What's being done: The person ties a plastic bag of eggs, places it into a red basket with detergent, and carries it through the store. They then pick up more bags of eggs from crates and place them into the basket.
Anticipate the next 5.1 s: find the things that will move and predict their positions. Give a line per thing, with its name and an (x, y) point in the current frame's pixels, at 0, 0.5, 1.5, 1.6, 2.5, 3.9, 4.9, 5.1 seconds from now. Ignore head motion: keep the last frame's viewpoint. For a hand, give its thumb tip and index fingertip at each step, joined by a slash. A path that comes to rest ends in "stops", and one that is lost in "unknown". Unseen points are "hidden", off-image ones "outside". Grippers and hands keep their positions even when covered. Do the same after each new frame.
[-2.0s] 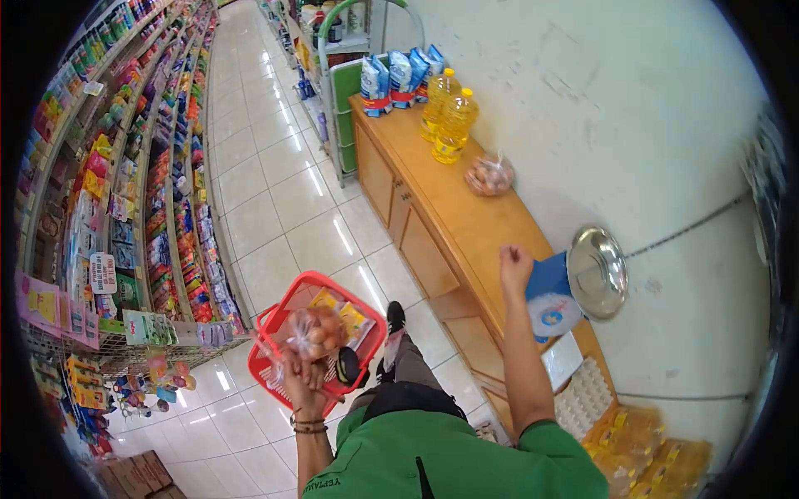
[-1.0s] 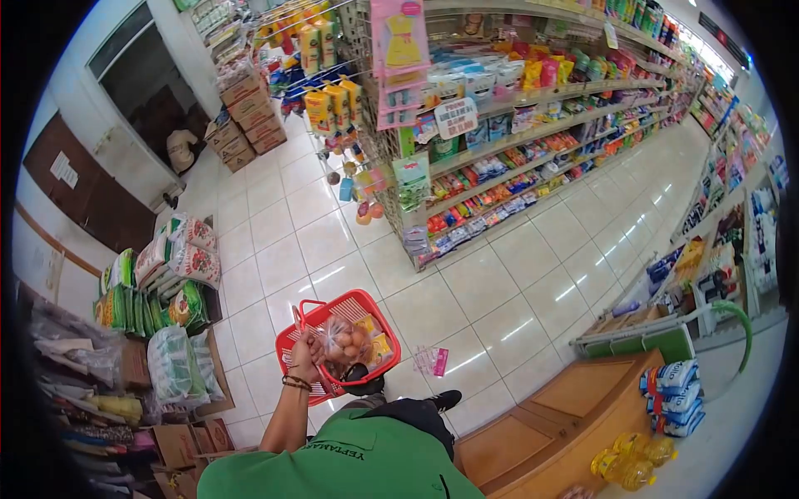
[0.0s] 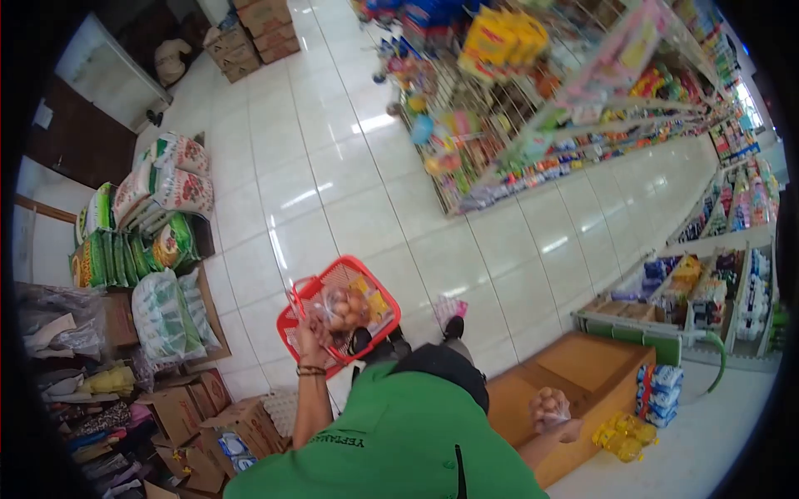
red shopping basket: (340, 317) (286, 298) (216, 122) (217, 104) (286, 14) (322, 18) (324, 27) (324, 27)
clear bag of eggs: (549, 408) (431, 242) (334, 61) (336, 56) outside outside outside outside
clear bag of eggs: (342, 308) (283, 284) (215, 110) (217, 92) (286, 5) (317, 11) stops
left hand: (306, 312)/(313, 324) (243, 297)/(250, 302) (183, 113)/(189, 109) (187, 93)/(192, 90) (272, 1)/outside (316, 8)/(321, 7) outside outside
right hand: (573, 401)/(558, 402) (443, 235)/(439, 241) (328, 33)/(326, 38) (331, 25)/(329, 30) outside outside outside outside

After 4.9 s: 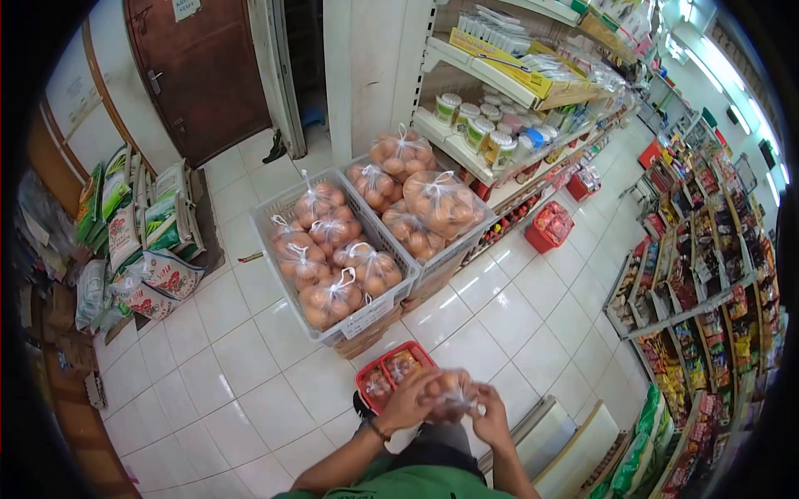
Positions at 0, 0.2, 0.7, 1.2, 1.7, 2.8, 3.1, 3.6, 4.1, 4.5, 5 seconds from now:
clear bag of eggs: (449, 395) (445, 372) (498, 306) (514, 277) (513, 289) (523, 249) (516, 187) (437, 146) (417, 153) (408, 157) (407, 156)
clear bag of eggs: (439, 201) (439, 201) (442, 204) (409, 185) (346, 227) (332, 234) stops
clear bag of eggs: (402, 152) (402, 152) (402, 152) (402, 152) (402, 152) (409, 156) (408, 154) (373, 220) (357, 264) (373, 255) (411, 224)
left hand: (440, 395)/(436, 371) (443, 341)/(437, 310) (442, 172)/(436, 175) (395, 129)/(397, 143) (320, 184)/(326, 198) (406, 133)/(401, 133) (399, 115)/(403, 119) (353, 165)/(355, 179) (326, 224)/(336, 233) (344, 211)/(355, 220) (394, 181)/(401, 187)
right hand: (467, 408)/(467, 401) (474, 381)/(470, 380) (522, 304)/(519, 306) (537, 273)/(527, 271) (538, 281)/(535, 284) (556, 240)/(555, 241) (548, 165)/(529, 159) (451, 104)/(444, 109) (418, 105)/(414, 111) (409, 131)/(408, 129) (415, 152)/(413, 129)

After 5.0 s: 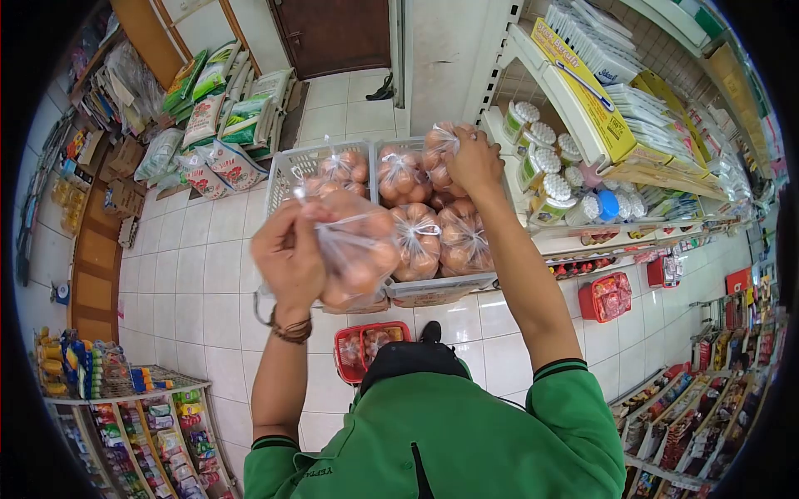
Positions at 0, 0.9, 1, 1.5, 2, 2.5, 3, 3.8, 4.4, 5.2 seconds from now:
clear bag of eggs: (380, 342) (380, 342) (380, 342) (380, 342) (380, 342) (378, 341) (391, 343) (311, 323) (362, 285) (353, 311)
clear bag of eggs: (351, 249) (487, 232) (480, 228) (487, 230) (475, 222) stops
left hand: (309, 206)/(322, 213) (481, 188)/(483, 193) (477, 188)/(479, 192) (478, 220)/(480, 200) (252, 351)/(255, 352) (344, 419)/(338, 418) (344, 420)/(338, 419) (321, 363)/(282, 306) (356, 338)/(367, 270) (330, 385)/(322, 303)
right hand: (448, 159)/(460, 130) (496, 231)/(503, 210) (478, 245)/(492, 214) (480, 254)/(498, 221) (403, 329)/(400, 321) (378, 347)/(382, 342) (392, 356)/(394, 355) (322, 345)/(321, 331) (374, 272)/(409, 263) (410, 313)/(447, 299)

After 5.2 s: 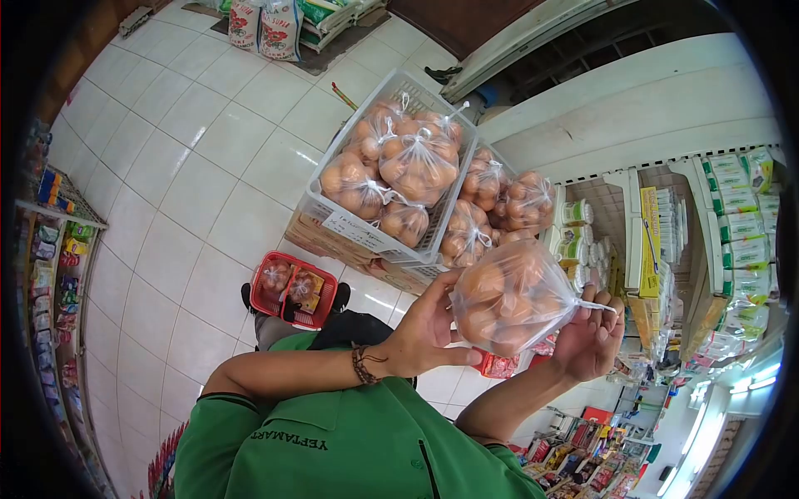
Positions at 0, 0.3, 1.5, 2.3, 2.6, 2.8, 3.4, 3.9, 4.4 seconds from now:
clear bag of eggs: (512, 297) (509, 310) (500, 321) (485, 308) (481, 298) (484, 296) (478, 298) (514, 263) (541, 190)
left hand: (477, 357)/(477, 272) (456, 336)/(487, 288) (440, 266)/(482, 284) (448, 284)/(468, 274) (426, 275)/(445, 281) (431, 271)/(451, 278) (435, 275)/(453, 282) (467, 255)/(452, 215) (540, 183)/(552, 163)
right hand: (603, 328)/(608, 328) (599, 327)/(600, 332) (585, 321)/(578, 293) (542, 296)/(534, 230) (516, 275)/(511, 238) (518, 276)/(511, 241) (524, 281)/(522, 247) (535, 278)/(579, 242) (542, 185)/(573, 157)

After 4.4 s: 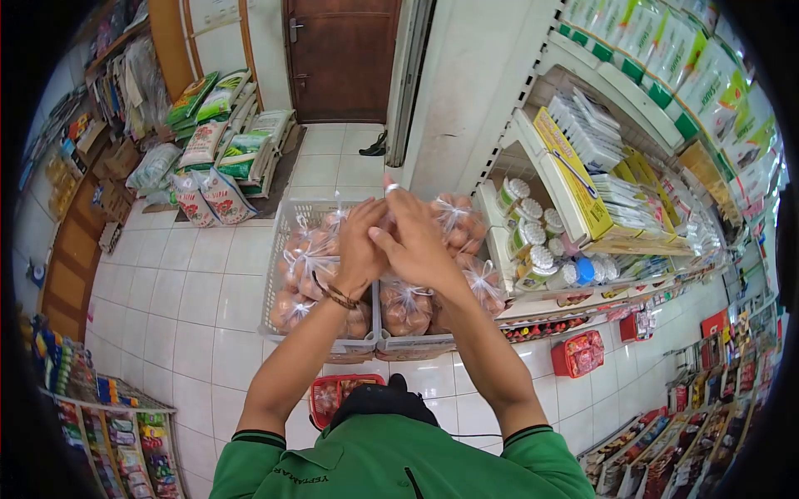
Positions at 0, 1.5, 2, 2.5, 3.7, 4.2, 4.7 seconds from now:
clear bag of eggs: (397, 231) (418, 227) (417, 230) (417, 229) (418, 228) (399, 225) (390, 226)
left hand: (393, 225)/(391, 199) (424, 201)/(420, 201) (427, 212)/(425, 209) (426, 202)/(421, 201) (415, 215)/(421, 201) (373, 202)/(374, 194) (379, 215)/(381, 211)
right hand: (377, 234)/(392, 182) (474, 193)/(475, 194) (467, 203)/(467, 198) (478, 193)/(475, 191) (446, 221)/(448, 197) (411, 226)/(419, 198) (395, 233)/(399, 203)

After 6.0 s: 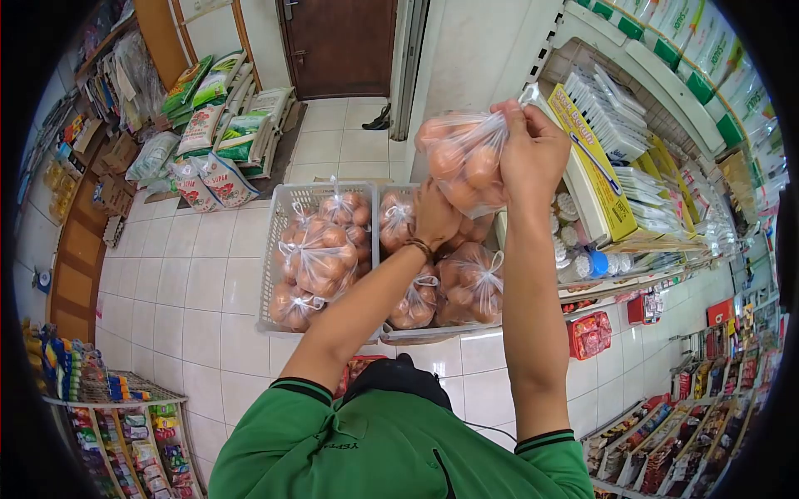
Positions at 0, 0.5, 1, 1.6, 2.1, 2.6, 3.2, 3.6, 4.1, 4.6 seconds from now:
clear bag of eggs: (464, 225) (442, 219) (431, 209) (417, 213) (412, 215) (424, 213) (419, 212) (408, 213) (415, 214) (415, 215)
clear bag of eggs: (466, 161) (483, 159) (478, 199) (464, 214) (463, 215) (467, 212) (471, 213) stops
left hand: (463, 205)/(457, 190) (424, 179)/(428, 179) (412, 173)/(415, 177) (410, 177)/(404, 183) (400, 186)/(393, 187) (415, 180)/(404, 183) (397, 186)/(390, 177) (388, 201)/(372, 187) (398, 205)/(385, 182) (403, 210)/(382, 187)
right hand: (509, 103)/(502, 108) (528, 122)/(519, 127) (508, 164)/(508, 170) (484, 182)/(486, 189) (479, 190)/(484, 195) (487, 181)/(491, 184) (488, 197)/(493, 191) (486, 198)/(493, 174) (488, 191)/(489, 189) (487, 199)/(494, 177)

